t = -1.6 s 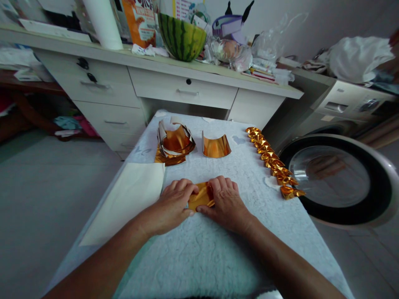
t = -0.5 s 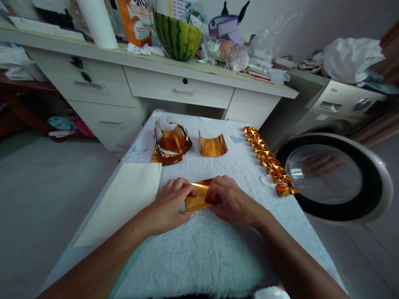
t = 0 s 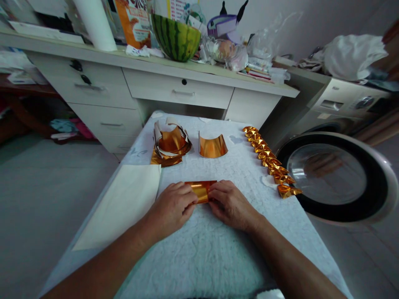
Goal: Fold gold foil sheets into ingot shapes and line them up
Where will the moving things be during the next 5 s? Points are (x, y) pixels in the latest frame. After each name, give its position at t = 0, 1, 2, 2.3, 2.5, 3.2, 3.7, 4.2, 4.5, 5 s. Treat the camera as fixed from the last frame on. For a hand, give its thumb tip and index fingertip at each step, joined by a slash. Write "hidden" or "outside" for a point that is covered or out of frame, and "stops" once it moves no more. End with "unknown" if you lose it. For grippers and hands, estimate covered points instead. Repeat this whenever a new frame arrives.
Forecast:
left hand: (195, 204)/(194, 209) (192, 196)/(193, 203) (189, 194)/(187, 199) (189, 195)/(187, 199) (188, 195)/(187, 200) (186, 196)/(186, 196) (183, 197)/(186, 192) (184, 197)/(185, 195) stops
right hand: (212, 204)/(209, 204) (212, 196)/(214, 200) (212, 194)/(215, 198) (211, 194)/(215, 198) (211, 194)/(215, 198) (213, 194)/(215, 197) (212, 194)/(214, 197) (210, 192)/(208, 197) (208, 193)/(205, 198) (195, 194)/(202, 190)

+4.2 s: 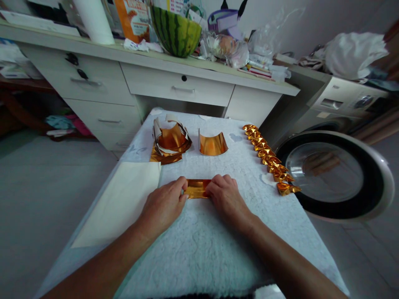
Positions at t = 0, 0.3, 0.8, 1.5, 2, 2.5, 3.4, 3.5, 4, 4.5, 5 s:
left hand: (184, 195)/(185, 192) (184, 194)/(186, 193) (186, 194)/(186, 193) (186, 194)/(187, 198) (185, 195)/(186, 199) (185, 195)/(187, 198) (190, 194)/(189, 180) (189, 195)/(189, 186) (190, 193)/(187, 194) (189, 181)/(188, 179) (186, 179)/(181, 168)
right hand: (210, 190)/(208, 194) (208, 191)/(205, 195) (195, 192)/(202, 187) (208, 192)/(210, 170) (223, 193)/(223, 169) (211, 199)/(203, 190) (208, 195)/(213, 167) (210, 194)/(208, 181) (213, 192)/(211, 186) (214, 186)/(212, 186) (215, 186)/(214, 188)

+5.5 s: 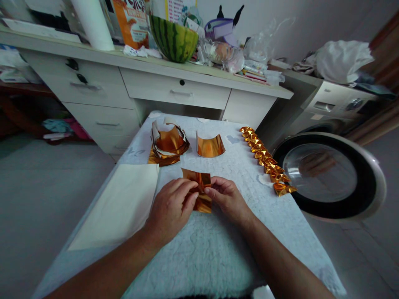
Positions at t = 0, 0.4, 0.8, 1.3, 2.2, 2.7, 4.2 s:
gold foil sheet with white backing: (199, 189) (188, 191) (186, 181) (191, 183) (197, 195) (200, 197) (200, 191)
left hand: (195, 193)/(199, 187) (196, 192)/(192, 186) (180, 183)/(181, 184) (180, 179)/(179, 176) (184, 196)/(188, 196) (189, 200)/(204, 197) (192, 196)/(192, 200)
right hand: (205, 191)/(203, 189) (203, 206)/(192, 186) (202, 200)/(197, 184) (209, 184)/(207, 179) (211, 190)/(209, 192) (219, 194)/(210, 193) (210, 194)/(212, 199)

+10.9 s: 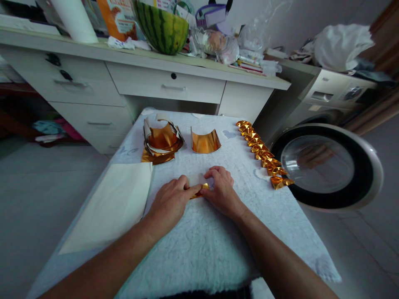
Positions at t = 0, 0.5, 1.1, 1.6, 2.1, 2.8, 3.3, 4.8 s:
left hand: (191, 195)/(201, 189) (193, 194)/(200, 192) (189, 196)/(200, 190) (189, 195)/(200, 190) (188, 194)/(201, 189) (189, 192)/(199, 190) (184, 189)/(190, 177) (174, 196)/(184, 195)
right hand: (203, 189)/(205, 178) (205, 189)/(203, 180) (209, 187)/(205, 173) (209, 187)/(206, 173) (207, 187)/(206, 174) (206, 187)/(203, 186) (201, 190)/(201, 191) (206, 192)/(210, 184)

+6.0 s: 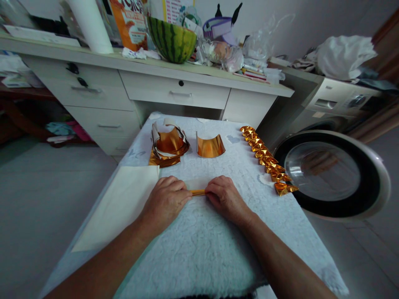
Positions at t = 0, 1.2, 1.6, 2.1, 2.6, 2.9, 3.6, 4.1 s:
gold foil sheet with white backing: (198, 190) (198, 193) (197, 195) (195, 199) (196, 196) stops
left hand: (190, 196)/(191, 199) (191, 193)/(192, 199) (190, 190)/(192, 194) (186, 205)/(192, 204) (191, 207)/(194, 209) (194, 204)/(194, 210) (193, 201)/(191, 208) (192, 201)/(190, 207)
right hand: (208, 195)/(205, 196) (205, 199)/(202, 199) (203, 199)/(204, 201) (205, 209)/(198, 209) (204, 209)/(204, 209) (202, 207)/(203, 207) (202, 202)/(204, 206) (203, 202)/(204, 206)

